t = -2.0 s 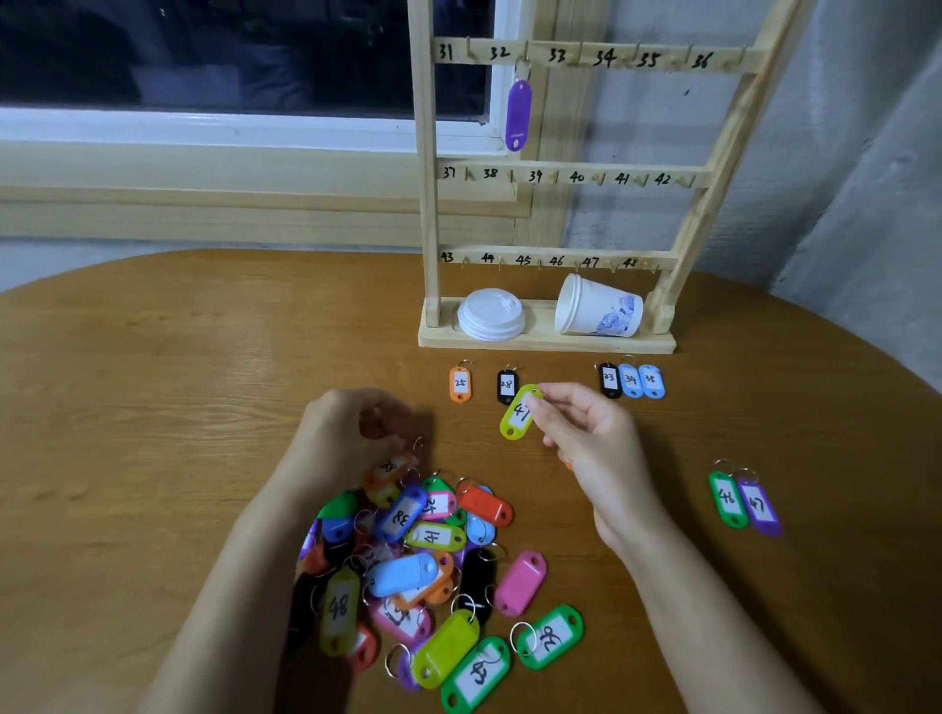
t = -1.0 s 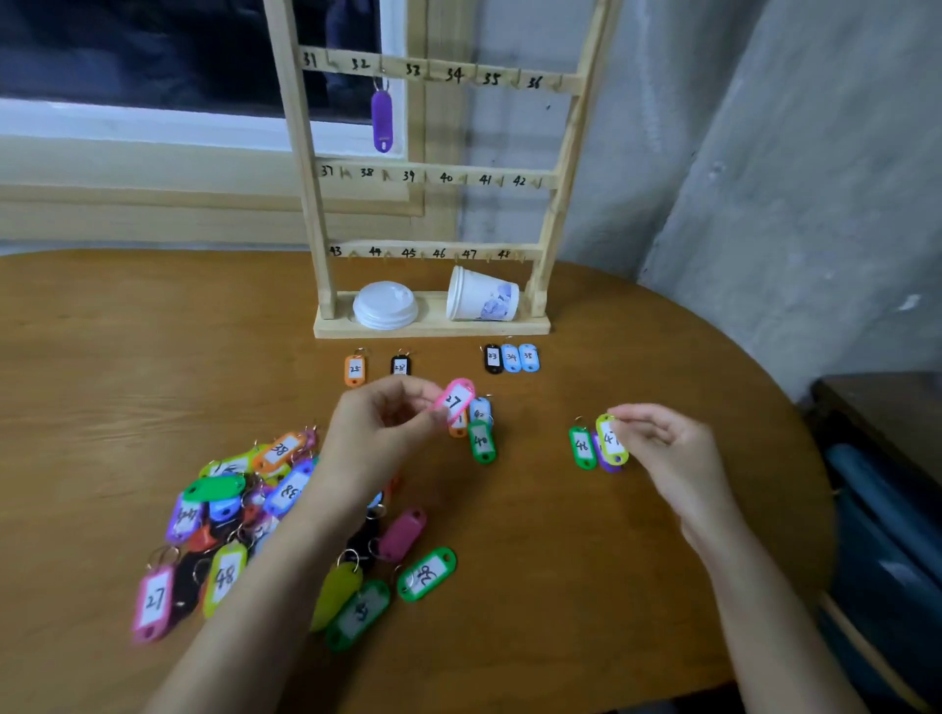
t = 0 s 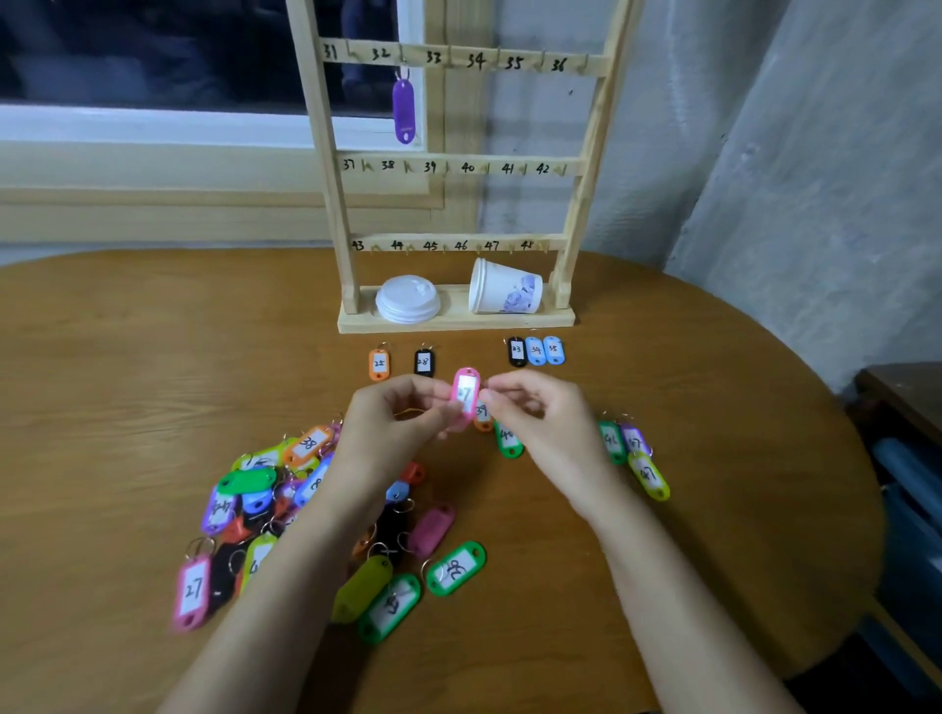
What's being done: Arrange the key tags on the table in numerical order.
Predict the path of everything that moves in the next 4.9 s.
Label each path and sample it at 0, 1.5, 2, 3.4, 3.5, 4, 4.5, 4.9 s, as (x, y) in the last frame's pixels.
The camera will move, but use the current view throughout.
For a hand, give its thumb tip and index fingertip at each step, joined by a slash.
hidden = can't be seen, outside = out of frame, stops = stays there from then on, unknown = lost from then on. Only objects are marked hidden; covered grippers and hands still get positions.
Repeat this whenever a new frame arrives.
pink key tag 27: (465, 396) (425, 353) (402, 363) (392, 367) (392, 366) (404, 352) stops
orange key tag 38: (309, 446) (309, 446) (294, 403) (307, 399) (304, 400) (304, 399) (321, 393) (345, 395)
left hand: (459, 408)/(460, 402) (318, 435)/(316, 412) (302, 389)/(300, 370) (305, 387)/(304, 368) (304, 389)/(303, 370) (302, 388)/(303, 370) (311, 393)/(311, 368) (337, 405)/(337, 376)
right hand: (482, 396)/(478, 392) (417, 348)/(416, 338) (396, 347)/(398, 338) (385, 392)/(383, 361) (378, 394)/(378, 363) (352, 390)/(356, 364) (369, 381)/(358, 371) (370, 386)/(357, 382)

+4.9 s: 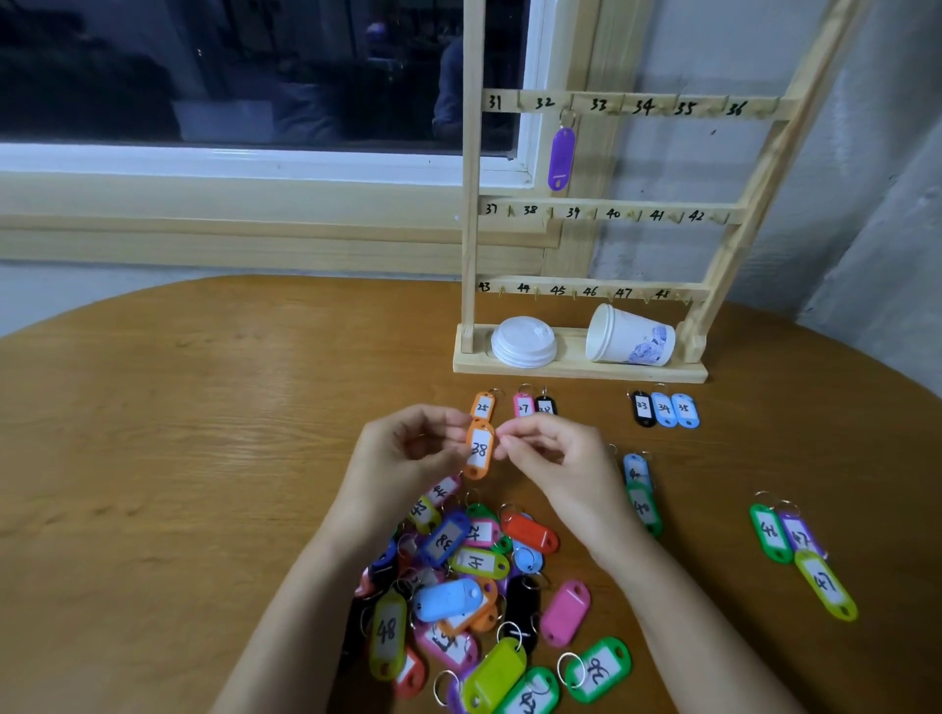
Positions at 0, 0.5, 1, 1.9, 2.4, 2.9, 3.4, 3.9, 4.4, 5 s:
orange key tag 38: (478, 449) (526, 424) (526, 432) (588, 459) (595, 486) stops
pink key tag 44: (443, 489) (443, 489) (445, 488) (469, 443) (476, 447) (485, 461) (525, 461) (566, 461) (531, 474) (607, 452)
left hand: (468, 457)/(472, 427) (448, 460)/(446, 438) (454, 491)/(468, 459) (472, 438)/(469, 431) (470, 437)/(470, 429) (485, 458)/(517, 448) (563, 490)/(631, 467) (553, 460)/(597, 439) (531, 463)/(527, 451) (539, 544)/(545, 503)
right hand: (502, 440)/(490, 436) (530, 425)/(530, 409) (530, 430)/(528, 414) (589, 452)/(586, 437) (588, 442)/(588, 423) (642, 475)/(632, 456) (639, 501)/(630, 472) (643, 482)/(629, 449) (543, 472)/(538, 449) (616, 452)/(615, 435)

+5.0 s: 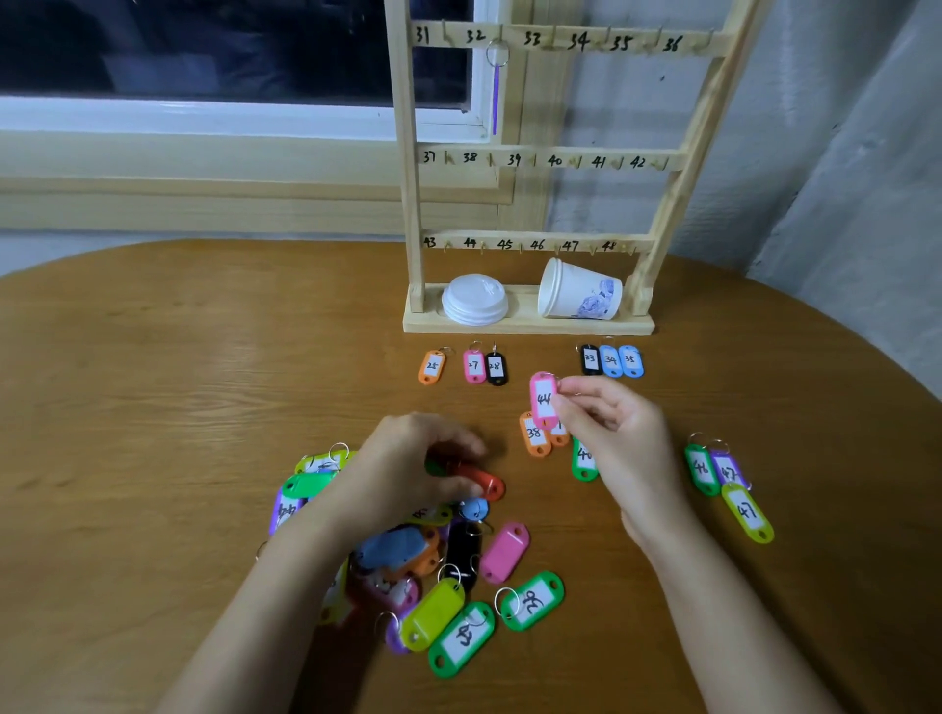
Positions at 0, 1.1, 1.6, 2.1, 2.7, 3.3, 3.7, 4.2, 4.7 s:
pink key tag 44: (545, 399) (590, 397) (687, 438) (659, 488) (664, 472) stops
red key tag 29: (478, 480) (437, 408) (509, 444) (505, 454) (498, 458) (503, 468) (523, 484) (575, 456) (570, 461)
light blue key tag 30: (474, 508) (474, 508) (474, 508) (474, 508) (474, 508) (474, 508) (474, 508) (474, 508) (474, 487)
left hand: (481, 491)/(488, 452) (444, 408)/(446, 383) (510, 444)/(517, 413) (507, 455)/(517, 428) (500, 459)/(506, 433) (496, 455)/(497, 442) (515, 476)/(516, 465) (464, 461)/(466, 451) (485, 500)/(485, 456)
right hand: (556, 400)/(554, 382) (595, 409)/(602, 383) (697, 446)/(702, 433) (657, 516)/(660, 490) (656, 529)/(650, 487) (556, 472)/(541, 445) (538, 496)/(533, 477) (585, 471)/(580, 458) (580, 473)/(575, 460)

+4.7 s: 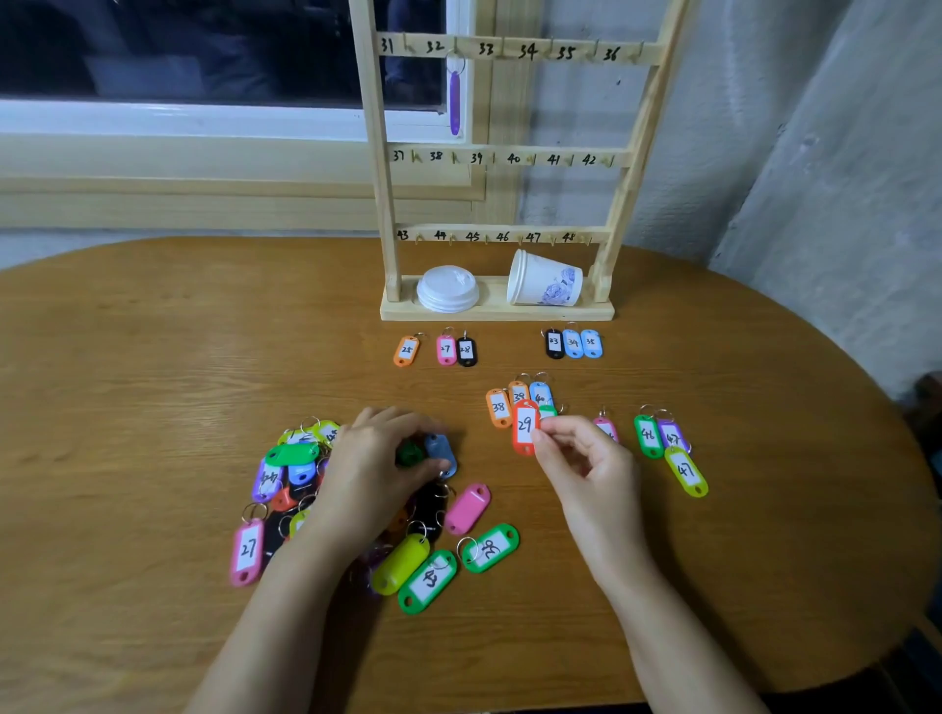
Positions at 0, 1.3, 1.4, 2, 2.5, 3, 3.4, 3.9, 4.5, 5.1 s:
red key tag 29: (525, 427) (520, 408) (500, 383) (483, 349) stops
light blue key tag 30: (440, 453) (408, 399) (398, 395) (377, 380) (402, 389) (473, 382) (474, 382) (477, 382) (511, 342) (503, 350)
pink key tag 35: (394, 445) (394, 445) (394, 445) (394, 445) (394, 445) (394, 445) (393, 440) (391, 434) (379, 402) (395, 402)
left hand: (451, 466)/(451, 426) (403, 411)/(401, 370) (391, 403)/(393, 371) (374, 382)/(372, 377) (395, 396)/(393, 383) (379, 407)/(377, 394) (414, 446)/(421, 421) (413, 449)/(408, 430) (390, 406)/(395, 391) (409, 403)/(419, 390)
right hand: (534, 437)/(530, 426) (527, 419)/(523, 411) (506, 391)/(505, 384) (492, 337)/(493, 326) (433, 405)/(425, 397) (474, 392)/(475, 382) (478, 390)/(478, 383) (480, 390)/(481, 383) (515, 332)/(517, 325) (543, 390)/(539, 374)

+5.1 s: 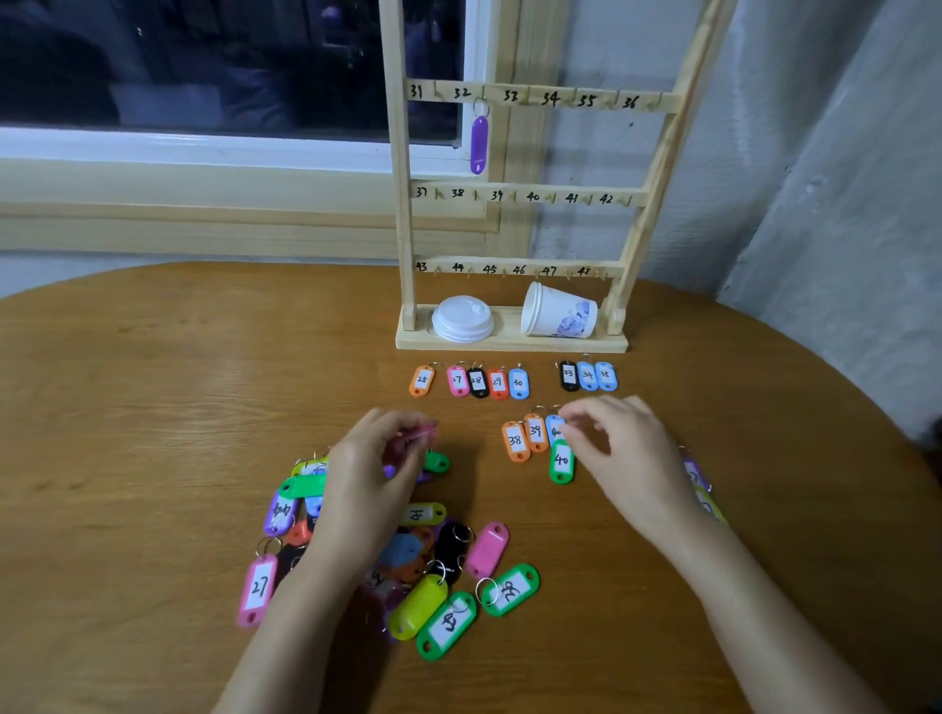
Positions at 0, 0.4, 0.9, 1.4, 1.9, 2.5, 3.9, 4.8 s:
orange key tag 38: (515, 440) (521, 446) (516, 452) (513, 474) stops
pink key tag 35: (415, 436) (428, 435) (445, 433) (462, 432) (469, 437) (549, 402) (617, 394) (609, 403)
green key tag 29: (434, 462) (434, 462) (434, 462) (434, 462) (434, 462) (431, 458) (431, 426) (444, 430)
orange key tag 39: (536, 431) (537, 430) (538, 446) (537, 467) stops
light blue key tag 40: (556, 428) (556, 427) (559, 444) (562, 462) stops
green key tag 40: (562, 461) (563, 460) (570, 483) (571, 503) stops
left hand: (429, 437)/(439, 424) (503, 446)/(546, 421) (502, 469)/(560, 447) (469, 435)/(474, 411) (466, 437)/(465, 425) (429, 469)/(437, 441) (421, 424)/(428, 396) (430, 426)/(433, 411)
right hand: (562, 426)/(557, 409) (561, 452)/(554, 429) (560, 476)/(548, 448) (527, 441)/(517, 421) (479, 450)/(474, 435) (553, 417)/(550, 403) (622, 392)/(622, 386) (450, 438)/(446, 423)

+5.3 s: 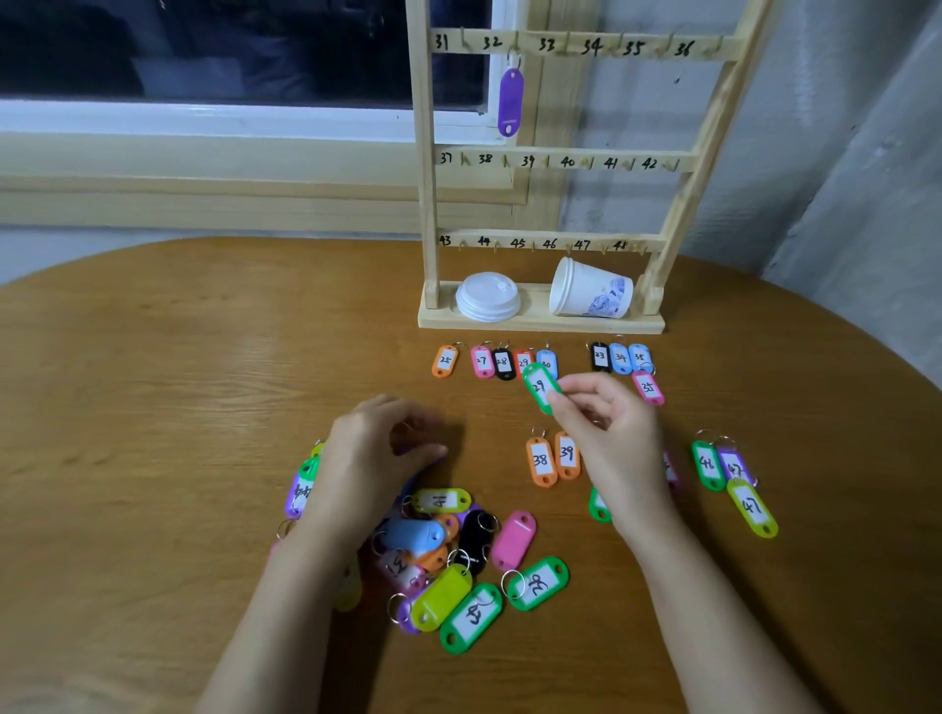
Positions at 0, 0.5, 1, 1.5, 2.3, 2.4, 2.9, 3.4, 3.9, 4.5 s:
green key tag 29: (542, 387) (558, 380) (556, 367) (533, 386) (526, 385) (526, 385) (526, 385) hidden hidden hidden
purple key tag 26: (428, 445) (425, 435) (416, 407) (401, 396) (449, 422) (459, 413) (503, 397) (522, 388) (511, 375) (462, 359)
dark blue key tag 36: hidden hidden (408, 481) (408, 481) (408, 481) (408, 481) (413, 482) (421, 421) (374, 370) (370, 369)
left hand: (445, 453)/(441, 425) (433, 439)/(442, 411) (430, 406)/(428, 400) (403, 397)/(390, 355) (443, 417)/(444, 400) (435, 411)/(438, 394) (423, 467)/(429, 443) (425, 428)/(440, 398) (368, 375)/(379, 364) (364, 377)/(368, 369)
right hand: (547, 397)/(552, 385) (563, 392)/(569, 377) (562, 376)/(565, 364) (540, 378)/(545, 370) (458, 431)/(455, 425) (470, 423)/(467, 418) (511, 406)/(509, 399) (530, 398)/(530, 388) (519, 386)/(518, 378) (474, 352)/(474, 341)

